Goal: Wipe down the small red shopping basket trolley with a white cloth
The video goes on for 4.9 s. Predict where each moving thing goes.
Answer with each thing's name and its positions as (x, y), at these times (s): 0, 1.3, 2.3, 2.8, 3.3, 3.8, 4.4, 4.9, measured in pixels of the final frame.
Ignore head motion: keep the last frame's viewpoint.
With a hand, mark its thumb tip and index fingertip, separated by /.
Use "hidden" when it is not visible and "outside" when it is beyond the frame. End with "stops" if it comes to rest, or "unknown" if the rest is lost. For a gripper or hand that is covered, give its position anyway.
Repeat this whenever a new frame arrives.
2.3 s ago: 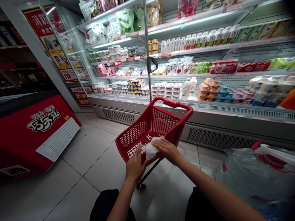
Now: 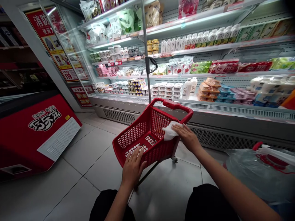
small red shopping basket trolley: (148, 135) (150, 133) (152, 133) (157, 133) (157, 131) (159, 130) (160, 131) (160, 132)
white cloth: (171, 130) (159, 140) (164, 149) (164, 161) (169, 157) (182, 148) (179, 159) (184, 155)
left hand: (144, 161)/(144, 149) (145, 163)/(143, 147) (141, 155)/(141, 147) (154, 158)/(154, 152) (160, 159)/(158, 151) (158, 153)/(162, 144) (159, 155)/(167, 146) (155, 150)/(163, 138)
right hand: (180, 134)/(171, 127) (167, 141)/(158, 136) (174, 151)/(164, 144) (172, 164)/(161, 155) (177, 163)/(168, 154) (189, 158)/(182, 146) (189, 167)/(180, 157) (193, 163)/(187, 150)

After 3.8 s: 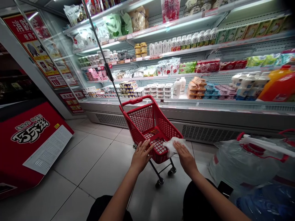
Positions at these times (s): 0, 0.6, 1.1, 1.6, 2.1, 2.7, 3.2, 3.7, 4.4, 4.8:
white cloth: (174, 146) (171, 157) (175, 152) (165, 150) (164, 151) (169, 150) (186, 139) (184, 148) (171, 139) (157, 135)
left hand: (151, 153)/(155, 144) (152, 155)/(159, 145) (148, 151)/(155, 138) (153, 153)/(157, 139) (155, 154)/(158, 141) (155, 155)/(160, 141) (155, 155)/(160, 140) (154, 155)/(160, 141) (143, 144)/(148, 132) (149, 147)/(152, 132)
right hand: (181, 154)/(173, 144) (180, 163)/(171, 154) (184, 159)/(177, 147) (165, 156)/(162, 144) (171, 153)/(165, 147) (179, 151)/(172, 145) (195, 148)/(191, 143) (194, 159)/(185, 149) (180, 151)/(172, 140) (162, 145)/(156, 134)

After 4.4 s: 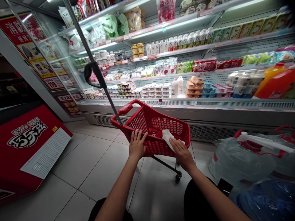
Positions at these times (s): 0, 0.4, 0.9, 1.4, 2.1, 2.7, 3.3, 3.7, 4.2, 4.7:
white cloth: (170, 139) (156, 135) (178, 135) (154, 135) (160, 135) (165, 135) (163, 136) (157, 136) (181, 138) (154, 136)
left hand: (143, 145)/(147, 132) (148, 148)/(151, 133) (138, 144)/(140, 131) (138, 145)/(139, 129) (138, 144)/(139, 130) (143, 147)/(147, 133) (142, 147)/(147, 132) (144, 146)/(149, 133) (142, 148)/(146, 134) (140, 146)/(145, 134)
right hand: (179, 151)/(171, 140) (161, 146)/(155, 134) (179, 142)/(174, 132) (160, 145)/(152, 134) (165, 143)/(157, 134) (171, 144)/(163, 133) (171, 146)/(163, 135) (164, 146)/(156, 135) (186, 147)/(179, 136) (162, 146)/(153, 137)

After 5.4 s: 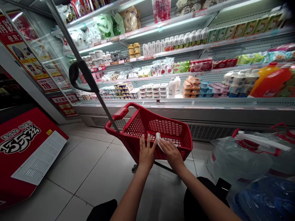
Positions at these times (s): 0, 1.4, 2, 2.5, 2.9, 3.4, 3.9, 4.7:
small red shopping basket trolley: (150, 135) (139, 133) (140, 135) (139, 137) (141, 134) (141, 135) (140, 136) (142, 140)
white cloth: (161, 142) (156, 153) (167, 148) (149, 152) (148, 154) (149, 144) (155, 137) (148, 148)
left hand: (152, 151)/(157, 137) (140, 152)/(138, 140) (137, 152)/(137, 141) (141, 158)/(140, 148) (137, 156)/(135, 146) (140, 157)/(133, 146) (148, 161)/(139, 147) (138, 161)/(132, 148)
right hand: (169, 150)/(159, 141) (162, 161)/(152, 155) (170, 156)/(161, 150) (160, 157)/(149, 156) (154, 161)/(144, 159) (154, 152)/(145, 148) (154, 144)/(148, 143) (153, 152)/(144, 147)

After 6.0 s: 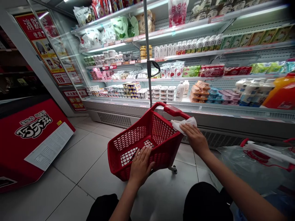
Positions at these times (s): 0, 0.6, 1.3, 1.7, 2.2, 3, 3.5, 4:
small red shopping basket trolley: (147, 142) (146, 144) (148, 137) (148, 135) (149, 136) (151, 139) (152, 148) (158, 155)
white cloth: (183, 125) (179, 124) (168, 130) (158, 137) (148, 148) (157, 147) (163, 148) (173, 175)
left hand: (153, 161)/(152, 148) (156, 161)/(154, 147) (136, 163)/(134, 151) (135, 161)/(136, 149) (137, 162)/(139, 151) (145, 167)/(143, 153) (153, 176)/(150, 162) (167, 191)/(164, 165)
right hand: (189, 135)/(179, 126) (188, 134)/(178, 126) (171, 140)/(163, 133) (166, 143)/(157, 137) (158, 155)/(148, 149) (161, 155)/(152, 147) (170, 158)/(160, 150) (181, 185)/(167, 176)

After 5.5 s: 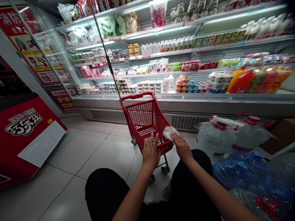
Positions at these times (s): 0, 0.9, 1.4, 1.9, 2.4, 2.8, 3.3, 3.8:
small red shopping basket trolley: (146, 124) (140, 128) (139, 130) (140, 129) (142, 130) (143, 130) stops
white cloth: (170, 133) (172, 141) (166, 135) (173, 133) (154, 133) (175, 130) (168, 132) (160, 133)
left hand: (160, 150)/(158, 135) (160, 150)/(161, 132) (154, 145)/(154, 129) (144, 141)/(145, 128) (147, 140)/(149, 126) (149, 142)/(151, 126) stops
right hand: (177, 144)/(169, 134) (176, 151)/(166, 141) (167, 142)/(161, 133) (181, 139)/(175, 129) (158, 140)/(151, 131) (174, 137)/(168, 127) (175, 138)/(167, 129) (159, 141)/(151, 132)

